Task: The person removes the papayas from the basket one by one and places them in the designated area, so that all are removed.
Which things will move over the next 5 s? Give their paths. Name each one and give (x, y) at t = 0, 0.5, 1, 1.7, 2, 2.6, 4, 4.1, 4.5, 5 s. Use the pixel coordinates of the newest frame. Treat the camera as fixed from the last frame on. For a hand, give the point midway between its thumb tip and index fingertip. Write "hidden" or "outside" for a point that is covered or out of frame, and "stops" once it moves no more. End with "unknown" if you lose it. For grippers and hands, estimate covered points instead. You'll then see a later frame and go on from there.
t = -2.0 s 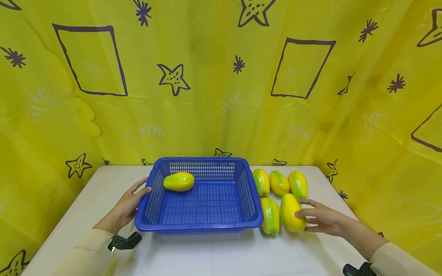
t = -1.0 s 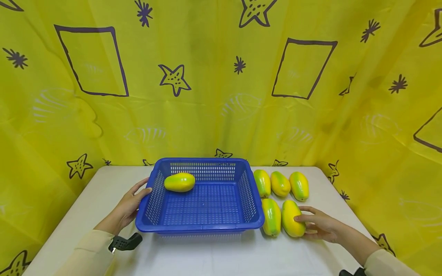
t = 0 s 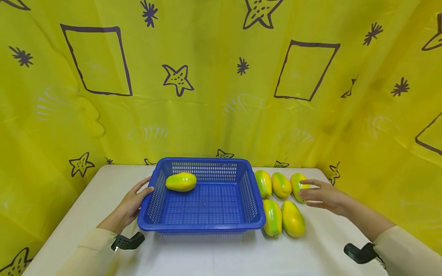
yellow-green papaya: (181, 182) (181, 182) (181, 182) (180, 182) (180, 182) (180, 183) (187, 182) (188, 183) (196, 186) (205, 188)
right hand: (303, 189) (247, 155) (200, 161) (187, 174) (184, 177) (183, 181) (189, 180) (190, 181) (198, 183) (208, 185)

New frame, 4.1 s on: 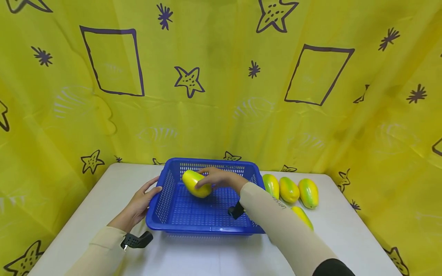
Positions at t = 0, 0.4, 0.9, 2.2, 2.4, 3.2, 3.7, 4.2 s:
yellow-green papaya: (196, 184) (204, 187) (213, 190) (242, 193) (245, 193) (260, 193) (278, 196) (302, 209)
right hand: (198, 182) (206, 185) (216, 186) (246, 190) (248, 190) (265, 189) (285, 192) (308, 204)

